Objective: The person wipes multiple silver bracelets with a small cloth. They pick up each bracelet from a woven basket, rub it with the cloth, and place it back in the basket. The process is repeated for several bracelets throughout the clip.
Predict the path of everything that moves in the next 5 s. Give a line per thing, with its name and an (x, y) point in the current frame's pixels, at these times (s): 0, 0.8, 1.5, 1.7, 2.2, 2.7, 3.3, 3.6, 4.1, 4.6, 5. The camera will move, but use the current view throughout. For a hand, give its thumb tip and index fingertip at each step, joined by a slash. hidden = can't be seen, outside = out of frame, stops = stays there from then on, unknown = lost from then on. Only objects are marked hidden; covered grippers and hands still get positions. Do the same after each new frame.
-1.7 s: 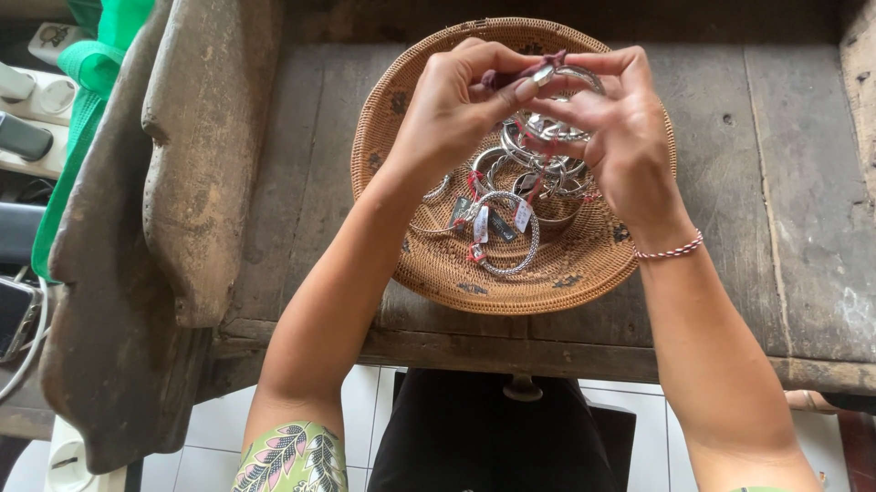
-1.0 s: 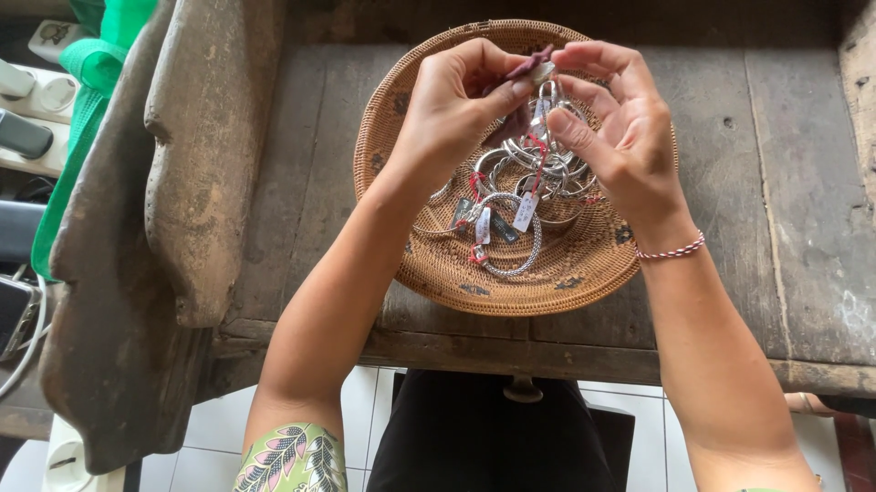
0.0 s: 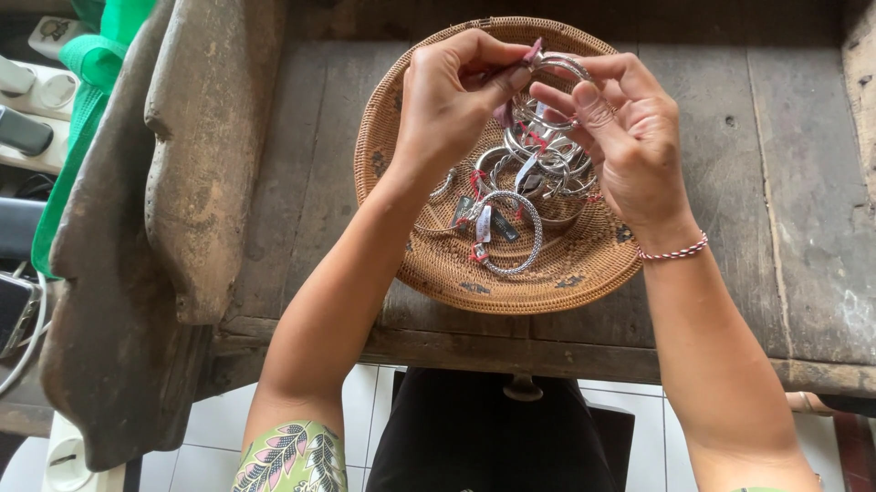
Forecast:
silver bracelet with oval face and tag: (556, 90) (550, 84) (581, 111) (577, 112) (576, 97) (575, 88) (572, 91) (572, 93) (572, 96) (579, 98) (567, 108)
small maroon cloth: (515, 75) (515, 67) (537, 92) (541, 81) (552, 78) (549, 91) (543, 129) (544, 117) (558, 97) (552, 128) (550, 110)
left hand: (539, 74)/(535, 54) (535, 78)/(530, 62) (546, 98)/(573, 76) (558, 89)/(557, 85) (554, 83)/(569, 82) (551, 119)/(571, 110) (548, 128)/(561, 130) (535, 105)/(530, 111) (535, 111)/(539, 111) (529, 115)/(541, 121) (553, 106)/(560, 100)
right hand: (576, 91)/(575, 80) (570, 104)/(574, 88) (603, 101)/(569, 84) (599, 100)/(564, 75) (610, 85)/(575, 50) (580, 99)/(594, 41) (588, 93)/(585, 47) (599, 76)/(584, 53) (601, 74)/(580, 66) (611, 62)/(584, 72) (587, 79)/(564, 85)

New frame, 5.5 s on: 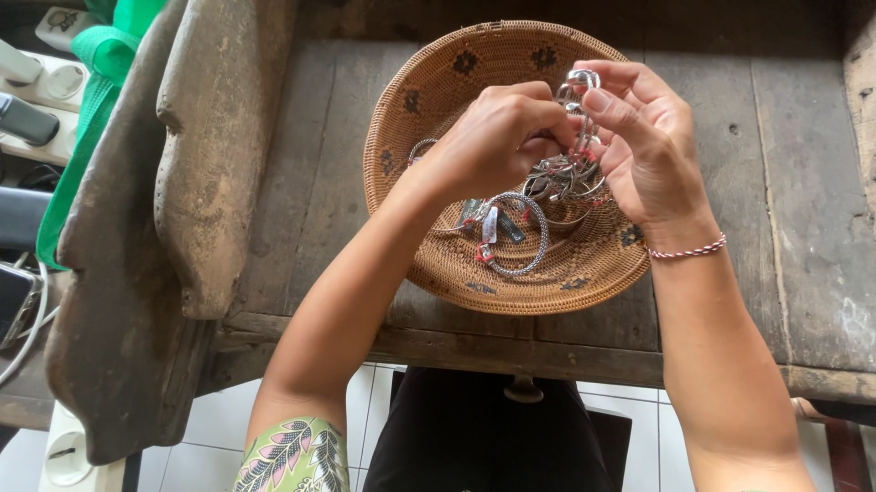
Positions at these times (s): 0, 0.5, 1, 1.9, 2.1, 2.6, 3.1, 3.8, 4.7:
silver bracelet with oval face and tag: (580, 109) (580, 109) (582, 97) (578, 107) (570, 117) (573, 111) (578, 107) (597, 102) (579, 103)
small maroon cloth: (550, 137) (559, 121) (545, 125) (544, 129) (551, 131) (569, 121) (528, 104) (537, 94) (541, 81)
left hand: (561, 151)/(569, 151) (532, 114)/(558, 108) (561, 150)/(574, 138) (569, 153)/(557, 152) (561, 156)/(546, 164) (564, 135)/(563, 139) (571, 123)/(551, 114) (579, 115)/(569, 88) (558, 100)/(566, 73)
right hand: (589, 96)/(586, 68) (596, 94)/(584, 72) (585, 118)/(592, 46) (565, 149)/(584, 55) (555, 162)/(567, 73) (556, 155)/(574, 64) (577, 100)/(576, 68) (584, 93)/(599, 75) (574, 105)/(571, 109)

